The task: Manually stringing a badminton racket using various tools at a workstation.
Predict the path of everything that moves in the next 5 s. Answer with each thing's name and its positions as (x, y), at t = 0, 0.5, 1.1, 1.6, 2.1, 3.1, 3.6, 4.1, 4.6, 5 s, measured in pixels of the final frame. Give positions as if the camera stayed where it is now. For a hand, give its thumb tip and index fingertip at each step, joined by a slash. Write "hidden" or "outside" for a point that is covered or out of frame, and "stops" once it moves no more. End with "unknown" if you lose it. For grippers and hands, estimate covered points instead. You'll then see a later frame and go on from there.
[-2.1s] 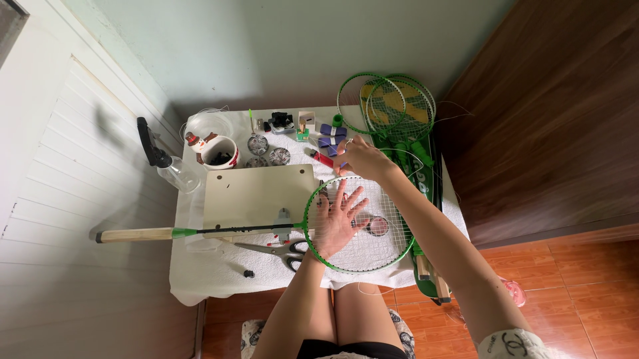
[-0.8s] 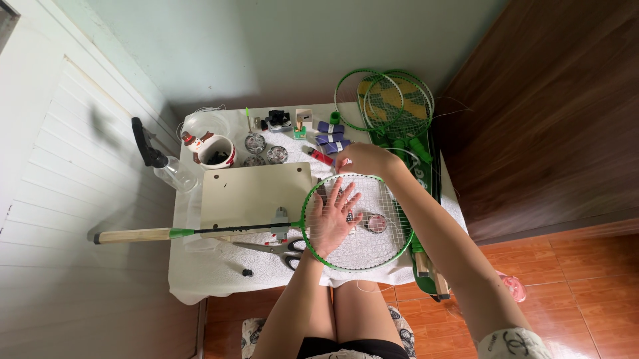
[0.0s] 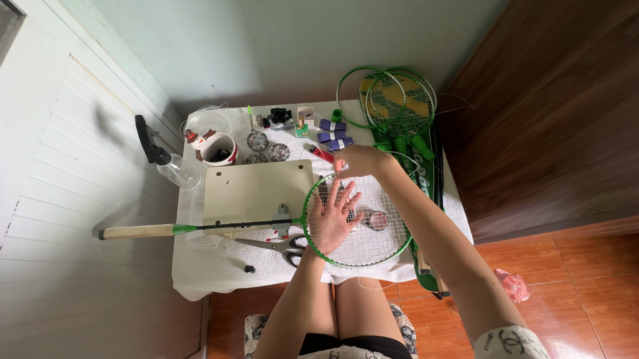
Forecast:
white racket string: (337, 172) (337, 172) (338, 179) (337, 181) (335, 184) (334, 191) (331, 198) (332, 200) (332, 200) (328, 205)
left hand: (314, 193)/(339, 177) (314, 195)/(339, 180) (313, 200)/(339, 185) (312, 204)/(333, 188) (308, 208)/(334, 191) (306, 212)/(331, 195) (300, 214)/(332, 201) (297, 217)/(332, 205) stops
right hand: (338, 179)/(339, 170) (339, 176)/(336, 171) (336, 187)/(338, 183) (338, 189)/(341, 184) (335, 192)/(338, 182) (334, 196)/(339, 191) (327, 207)/(329, 198) (331, 204)/(333, 199) (336, 205)/(336, 200) (324, 215)/(325, 208)

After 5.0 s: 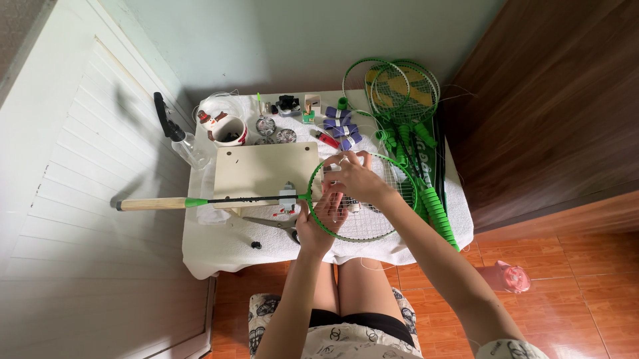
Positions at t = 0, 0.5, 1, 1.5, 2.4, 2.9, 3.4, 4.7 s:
white racket string: (332, 185) (333, 185) (330, 192) (331, 193) (330, 202) (333, 206) (334, 209) (336, 217)
left hand: (299, 198)/(333, 190) (301, 201)/(331, 191) (300, 207)/(328, 196) (301, 208)/(331, 198) (302, 214)/(329, 205) (302, 219)/(330, 208) (301, 221)/(329, 210) (304, 227)/(333, 219)
right hand: (329, 194)/(329, 187) (332, 191)/(336, 185) (329, 198)/(328, 193) (333, 197)/(332, 193) (332, 209)/(330, 207) (335, 208)/(336, 203) (336, 212)/(341, 207) (336, 222)/(340, 214)

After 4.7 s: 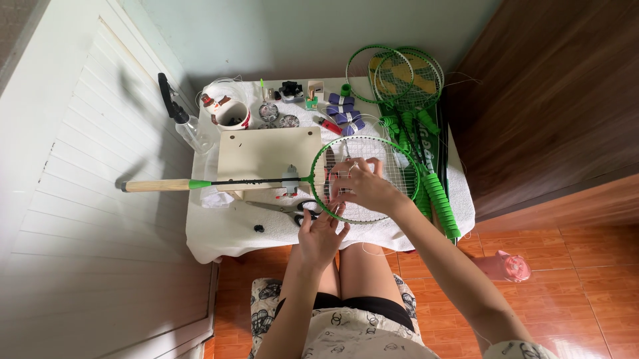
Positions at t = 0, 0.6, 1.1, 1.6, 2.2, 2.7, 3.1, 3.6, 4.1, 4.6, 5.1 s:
white racket string: (336, 199) (339, 201) (343, 204) (343, 212) (358, 237) (369, 240) (365, 225) (359, 212) stops
left hand: (305, 210)/(334, 202) (308, 211)/(338, 202) (307, 214)/(339, 209) (312, 212)/(344, 211) (347, 230)/(363, 243) (366, 243)/(367, 261) (353, 231)/(361, 242) (343, 219)/(357, 213) (343, 219)/(355, 217) (347, 220)/(356, 217) (347, 223)/(354, 222)
right hand: (337, 203)/(341, 196) (341, 206)/(339, 203) (346, 206)/(350, 199) (347, 214)/(345, 209) (375, 254)/(369, 254) (371, 234)/(362, 229) (369, 207)/(366, 205) (364, 206)/(360, 201) stops

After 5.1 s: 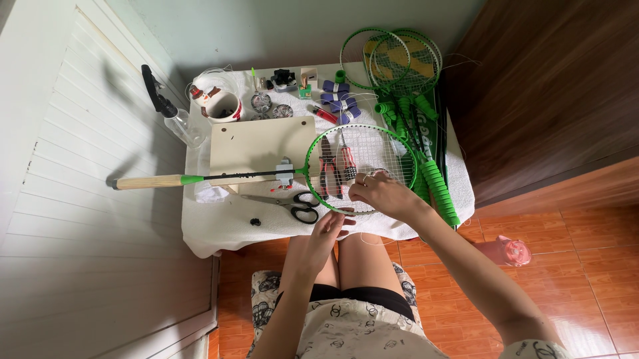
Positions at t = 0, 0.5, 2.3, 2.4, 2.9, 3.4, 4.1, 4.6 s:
white racket string: (350, 205) (350, 211) (373, 247) (361, 246) (384, 257) (389, 251) (383, 259) (385, 243)
left hand: (342, 217)/(350, 216) (345, 217)/(353, 219) (312, 147)/(307, 156) stops
right hand: (358, 198)/(355, 192) (359, 199)/(354, 200) (429, 250)/(423, 242) (375, 237)/(367, 231) (395, 263)/(396, 267) (484, 275)/(488, 274) (410, 275)/(413, 278) (431, 251)/(434, 242)

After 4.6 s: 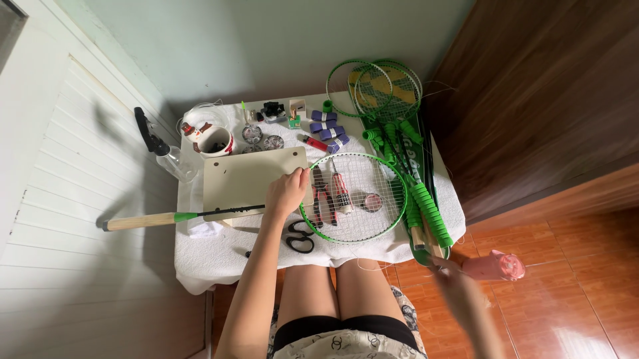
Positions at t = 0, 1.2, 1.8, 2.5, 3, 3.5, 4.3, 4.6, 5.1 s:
white racket string: (384, 265) (369, 266) (356, 262) (362, 278) (347, 255) (345, 267) (338, 288) stops
left hand: (307, 170)/(302, 181) (306, 169)/(300, 180) (308, 171)/(301, 180) (331, 250)/(340, 252) (365, 266)/(363, 276) (334, 251)/(336, 267) (315, 227)/(318, 249) stops
right hand: (430, 270)/(433, 261) (389, 265)/(388, 254) (358, 264)/(366, 268) (371, 159)/(372, 153) (336, 158)/(342, 157) (339, 149)/(338, 153) (358, 214)/(346, 223) (355, 210)/(345, 217) (347, 195)/(338, 197)

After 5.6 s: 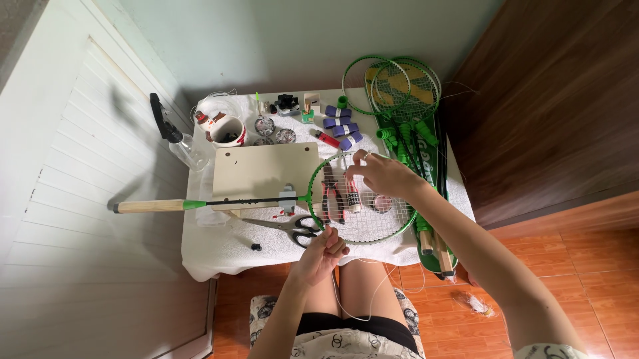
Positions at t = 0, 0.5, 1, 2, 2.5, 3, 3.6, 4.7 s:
white racket string: (341, 287) (341, 287) (341, 287) (356, 266) stops
left hand: (325, 224)/(327, 246) (326, 224)/(327, 244) (323, 226)/(325, 246) (319, 243)/(343, 242) (323, 235)/(354, 237) (324, 235)/(356, 237) (325, 235)/(356, 237) (323, 237)/(348, 244)
right hand: (366, 179)/(348, 180) (368, 167)/(348, 167) (382, 182)/(375, 175) (357, 267)/(366, 269) stops

